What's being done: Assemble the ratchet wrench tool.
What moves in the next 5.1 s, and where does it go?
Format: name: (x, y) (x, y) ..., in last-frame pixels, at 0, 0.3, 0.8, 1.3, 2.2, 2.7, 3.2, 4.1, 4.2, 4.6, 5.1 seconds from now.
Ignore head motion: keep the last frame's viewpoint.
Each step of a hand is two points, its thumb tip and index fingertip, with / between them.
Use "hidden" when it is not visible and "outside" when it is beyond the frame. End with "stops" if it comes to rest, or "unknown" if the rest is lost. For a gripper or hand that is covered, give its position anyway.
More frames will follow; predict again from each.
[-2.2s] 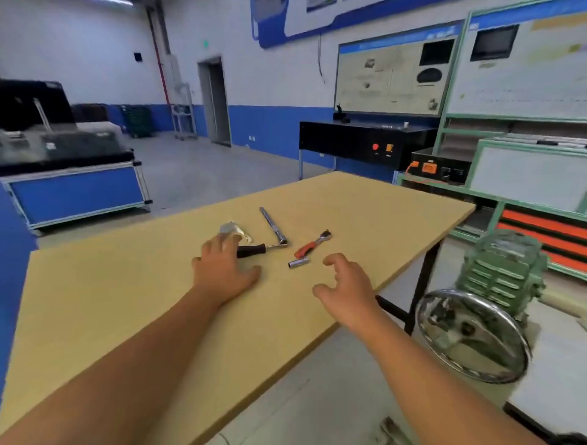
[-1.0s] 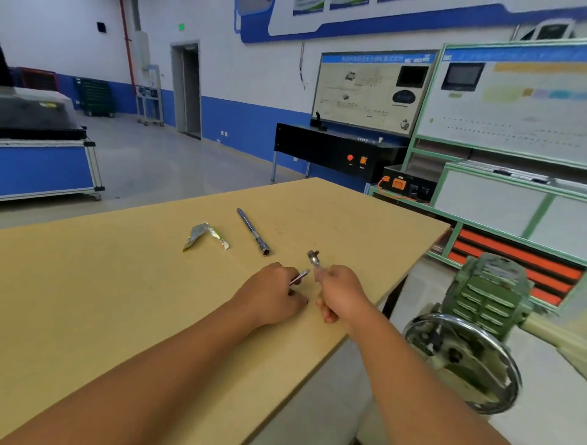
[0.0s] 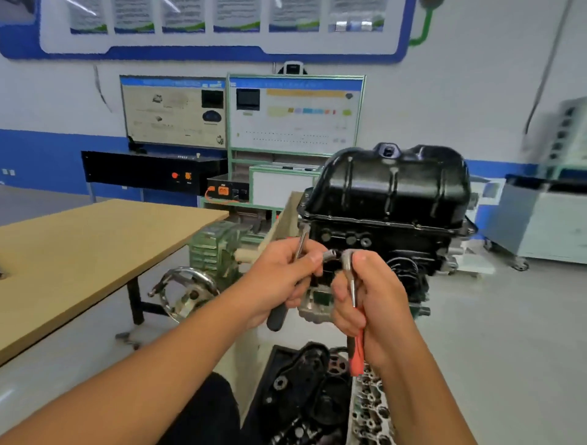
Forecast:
red-handled ratchet wrench: (353, 312) (358, 292) (370, 281) (335, 311) (333, 306) (334, 307) (340, 312) (393, 310) (395, 309) (393, 301) (396, 319)
black-handled extension driver: (289, 278) (306, 268) (325, 268) (301, 256) hidden hidden (302, 252) (330, 260) (333, 264) (341, 268) (373, 267)
small chrome socket: (328, 256) (335, 253) (340, 250) (280, 239) hidden hidden (287, 239) (302, 241) (307, 249) (311, 257) (338, 267)
left hand: (317, 256)/(323, 262) (330, 253)/(338, 250) (341, 253)/(346, 264) (263, 221)/(284, 231) unknown
right hand: (352, 254)/(341, 263) (354, 242)/(353, 256) (373, 239)/(368, 244) (340, 270)/(333, 267) (341, 262)/(336, 253) (343, 267)/(337, 257) (351, 271)/(345, 264) (381, 261)/(374, 250) (384, 263)/(375, 249) (393, 264)/(387, 253) (402, 263)/(416, 282)

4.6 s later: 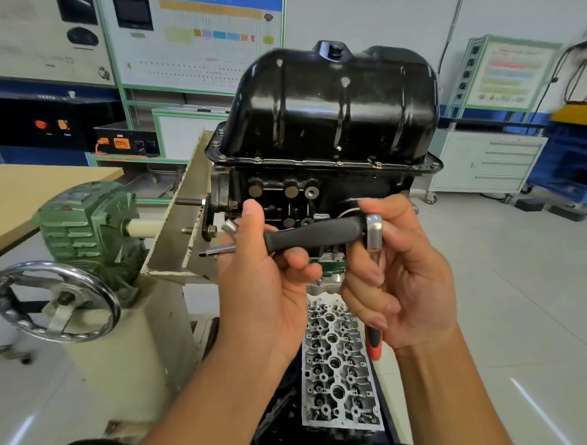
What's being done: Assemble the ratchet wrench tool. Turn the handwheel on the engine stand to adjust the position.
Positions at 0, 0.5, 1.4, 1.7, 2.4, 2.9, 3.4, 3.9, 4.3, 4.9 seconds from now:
red-handled ratchet wrench: (374, 286) (372, 306) (418, 297) (420, 303) (355, 322) (290, 347) (279, 354) (281, 351) (282, 344) (300, 332)
black-handled extension driver: (284, 239) (332, 231) (381, 245) (373, 259) (321, 262) (265, 266) (240, 279) (241, 277) (251, 264) (285, 246)
small chrome socket: (231, 228) (279, 241) (292, 243) (289, 266) (222, 262) (166, 234) (138, 259) (143, 257) (156, 233) (214, 203)
engine with black oil pan: (326, 163) (326, 163) (326, 163) (326, 163) (326, 163) (326, 163) (333, 165) (333, 164) (334, 166) (337, 169)
left hand: (253, 202)/(267, 231) (253, 199)/(290, 229) (288, 240)/(307, 222) (287, 264)/(301, 257) (239, 259)/(242, 252) (21, 304)/outside (25, 286)/(34, 318) (78, 298)/(82, 317) (10, 350)/(7, 378) (34, 372)/(24, 388)
right hand: (369, 225)/(357, 208) (375, 219)/(395, 245) (418, 233)/(450, 253) (406, 244)/(434, 258) (348, 244)/(369, 268) (288, 256)/(314, 286) (260, 264)/(295, 295) (263, 263)/(298, 296) (274, 255)/(305, 290) (310, 241)/(326, 273)

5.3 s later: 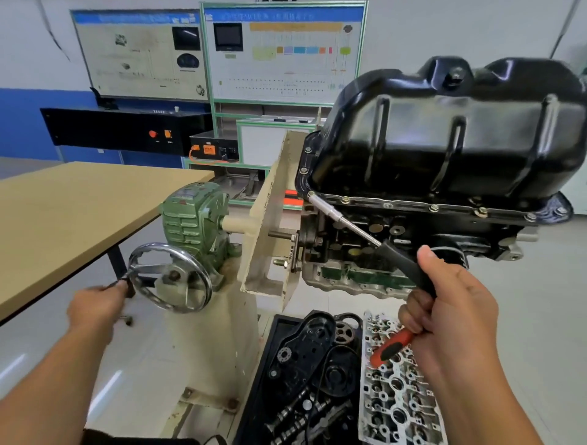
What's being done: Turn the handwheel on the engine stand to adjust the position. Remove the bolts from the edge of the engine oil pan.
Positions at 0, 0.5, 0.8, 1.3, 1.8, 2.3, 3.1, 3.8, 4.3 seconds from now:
red-handled ratchet wrench: (405, 337) (461, 358) (512, 362) (466, 371) (338, 385) (319, 366) (356, 387) outside outside
black-handled extension driver: (390, 252) (421, 275) (473, 265) (428, 277) (299, 302) (287, 280) (313, 294) outside outside
small chrome socket: (324, 206) (344, 239) (391, 219) (348, 236) (237, 275) (232, 255) (252, 269) outside outside
chrome handwheel: (170, 277) (178, 277) (175, 277) (170, 278) (171, 278) (171, 277) (172, 279) (286, 357) (286, 357)
engine with black oil pan: (438, 184) (434, 186) (430, 191) (426, 198) (398, 210) (388, 218) (424, 236) (457, 242) (457, 242)
left hand: (123, 282)/(119, 303) (187, 282)/(178, 298) unknown
right hand: (418, 250)/(436, 292) (453, 273)/(468, 308) (525, 269)/(529, 307) (485, 272)/(483, 309) (329, 293)/(335, 324) (315, 273)/(331, 306) (340, 286)/(356, 319) outside outside

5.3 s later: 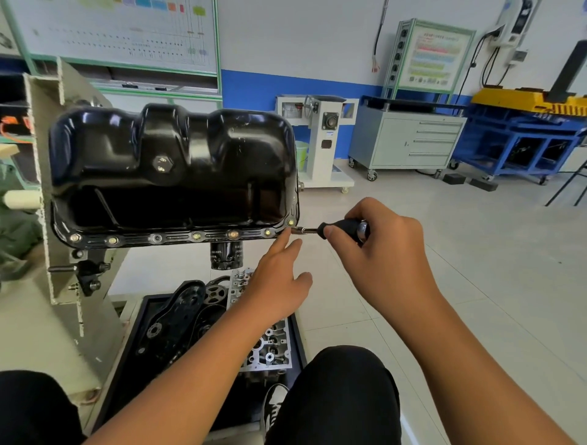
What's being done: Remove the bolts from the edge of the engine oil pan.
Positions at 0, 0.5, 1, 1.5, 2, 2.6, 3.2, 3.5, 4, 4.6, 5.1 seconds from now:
red-handled ratchet wrench: (363, 233) (355, 225) (417, 13) (363, 85) (335, 77) (324, 152) hidden hidden hidden hidden (321, 97)
black-handled extension driver: (328, 230) (323, 224) (350, 48) (321, 95) (287, 90) (285, 103) (260, 87) (268, 85) (253, 70) (277, 83) (281, 79)
small chrome socket: (298, 230) (290, 223) (296, 70) (281, 99) (246, 96) (247, 109) (230, 95) (235, 99) (229, 90) (237, 92) (239, 102)
left hand: (307, 271)/(299, 234) (308, 270)/(309, 239) (253, 14)/(287, 21) (277, 137)/(284, 138) (255, 132)/(264, 128) (257, 130)/(264, 128) (255, 127)/(264, 127) (254, 128)/(264, 127) (253, 129)/(261, 128) (269, 104)/(289, 101) (284, 96)/(297, 98)
right hand: (327, 224)/(346, 227) (318, 216)/(336, 220) (351, 31)/(367, 31) (324, 87)/(333, 90) (291, 81)/(302, 87) (293, 82)/(310, 98) (257, 61)/(284, 84) (264, 82)/(294, 84) (235, 36)/(277, 62) (265, 53)/(282, 37) (310, 39)/(299, 32)

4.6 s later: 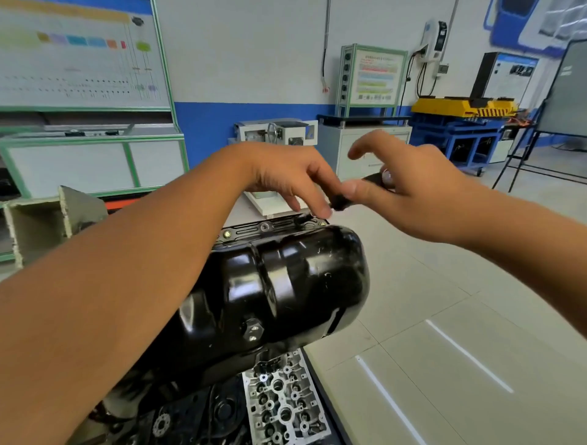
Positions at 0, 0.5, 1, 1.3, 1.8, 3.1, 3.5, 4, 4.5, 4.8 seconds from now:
red-handled ratchet wrench: hidden (423, 236) (403, 234) (404, 246) (407, 251) (416, 253) (417, 248) (420, 256) stops
black-handled extension driver: (344, 200) (354, 201) (359, 200) (354, 202) (361, 204) (354, 199) (360, 205) (356, 203) (358, 202) (352, 203)
small chrome socket: (305, 218) (305, 225) (316, 221) hidden hidden (319, 221) (318, 223) (318, 223) (317, 223) hidden
left hand: (329, 217)/(348, 208) (350, 210)/(359, 208) (364, 228)/(365, 204) (337, 215)/(355, 207) (345, 217)/(356, 209) (342, 215)/(349, 205) (347, 217)/(357, 210) (343, 223)/(348, 207) (348, 224)/(350, 203) (340, 222)/(345, 209)
right hand: (345, 185)/(348, 157) (400, 174)/(391, 171) (362, 186)/(382, 181) (364, 203)/(377, 183) (377, 197)/(395, 184) (367, 200)/(382, 171) (373, 201)/(391, 181) (370, 205)/(385, 180) (370, 200)/(393, 179) (369, 199)/(389, 177)

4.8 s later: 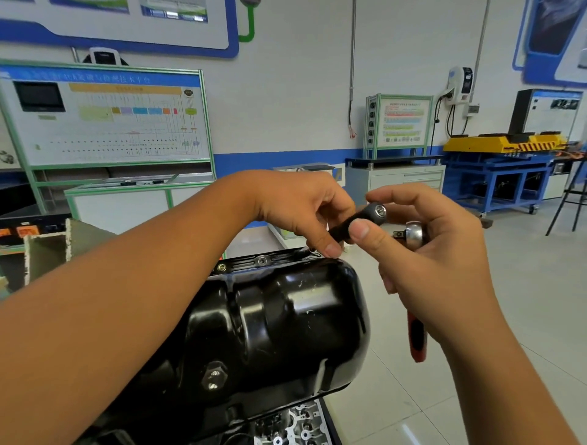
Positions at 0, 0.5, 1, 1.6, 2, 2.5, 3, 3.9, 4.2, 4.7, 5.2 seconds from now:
red-handled ratchet wrench: (416, 294) (412, 290) (420, 285) (421, 288) (409, 288) (407, 290) (420, 289) (426, 294) (423, 296) (434, 296) (425, 296)
black-handled extension driver: (343, 230) (347, 229) (360, 227) (360, 227) (352, 228) (346, 224) (352, 230) (353, 232) (358, 236) (359, 233) (353, 227)
left hand: (336, 252)/(344, 239) (341, 253)/(348, 236) (349, 251)/(349, 230) (350, 258)/(345, 233) (343, 258)/(347, 236) (350, 252)/(352, 242) (353, 261)/(352, 238) (353, 257)/(362, 243) (348, 261)/(352, 242) (347, 246)/(357, 235) (342, 256)/(352, 238)
right hand: (354, 222)/(371, 196) (351, 226)/(369, 202) (353, 216)/(386, 208) (353, 215)/(382, 194) (344, 221)/(372, 204) (347, 215)/(366, 205) (350, 214)/(370, 213) (351, 229)/(364, 219) (342, 228)/(364, 209) (354, 226)/(374, 212) (346, 225)/(369, 219)

